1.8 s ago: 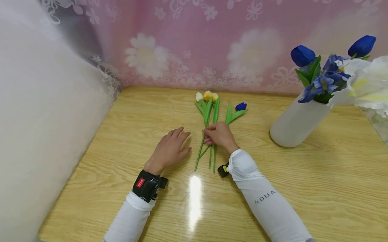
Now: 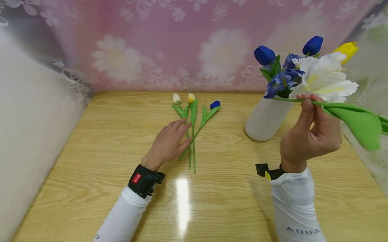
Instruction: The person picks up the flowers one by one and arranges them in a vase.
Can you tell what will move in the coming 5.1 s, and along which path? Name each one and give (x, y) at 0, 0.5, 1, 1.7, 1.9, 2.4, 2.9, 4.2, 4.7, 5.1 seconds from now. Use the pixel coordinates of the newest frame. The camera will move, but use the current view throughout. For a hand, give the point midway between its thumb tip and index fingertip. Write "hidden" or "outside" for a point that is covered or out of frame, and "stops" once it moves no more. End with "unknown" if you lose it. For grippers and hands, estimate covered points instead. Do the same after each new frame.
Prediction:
cream and yellow tulip: (336, 108) (355, 108) (332, 94) (321, 90) (331, 101) (320, 101) stops
white tulip: (184, 116) (184, 116) (184, 116) (184, 116) (184, 116) (184, 116) (184, 116) (182, 119) (184, 110) (192, 93)
left hand: (194, 131) (199, 129) (197, 130) (196, 131) (195, 132) (190, 133) (182, 137) (166, 140) (170, 139) (174, 136)
right hand: (310, 97) (328, 97) (315, 92) (299, 94) (292, 104) (257, 120) (215, 133) (187, 130) (191, 123) (200, 113)

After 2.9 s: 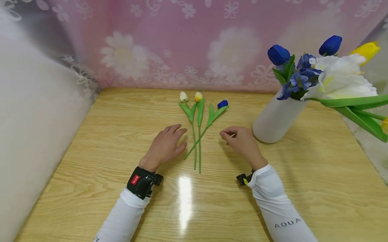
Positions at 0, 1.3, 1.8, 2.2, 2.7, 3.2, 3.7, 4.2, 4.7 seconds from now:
white tulip: (192, 118) (190, 118) (192, 109) (201, 92) (237, 72) (320, 49) (359, 43) (343, 42) (315, 63)
left hand: (188, 136) (172, 139) (176, 138) (180, 135) unknown
right hand: (223, 133) (194, 130) (198, 122) (208, 113) (242, 93) (302, 70) (335, 58) (328, 62) (306, 82)

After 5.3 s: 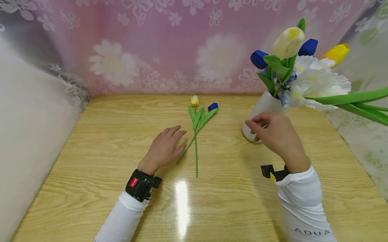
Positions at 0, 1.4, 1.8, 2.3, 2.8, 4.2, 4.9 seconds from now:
cream and yellow tulip: (195, 124) (194, 125) (193, 124) (200, 112) (232, 102) (353, 102) (342, 88)
left hand: (188, 138) (175, 143) (173, 143) (176, 141) (182, 140) unknown
right hand: (249, 125) (197, 141) (199, 138) (205, 128) (226, 123) (327, 98) (311, 90)

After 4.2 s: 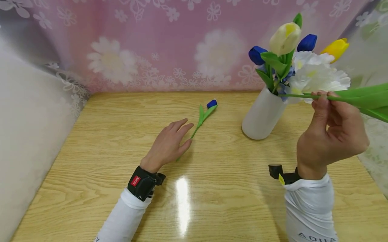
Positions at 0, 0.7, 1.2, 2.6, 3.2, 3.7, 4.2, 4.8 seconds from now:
cream and yellow tulip: (352, 97) (340, 84) (309, 70) (312, 75) stops
blue tulip: (201, 121) (201, 121) (201, 121) (201, 121) (200, 121) (201, 122) (201, 112) (210, 95)
right hand: (325, 94) (309, 86) (288, 85) (208, 131) (196, 136) (197, 137) (203, 128) (212, 113)

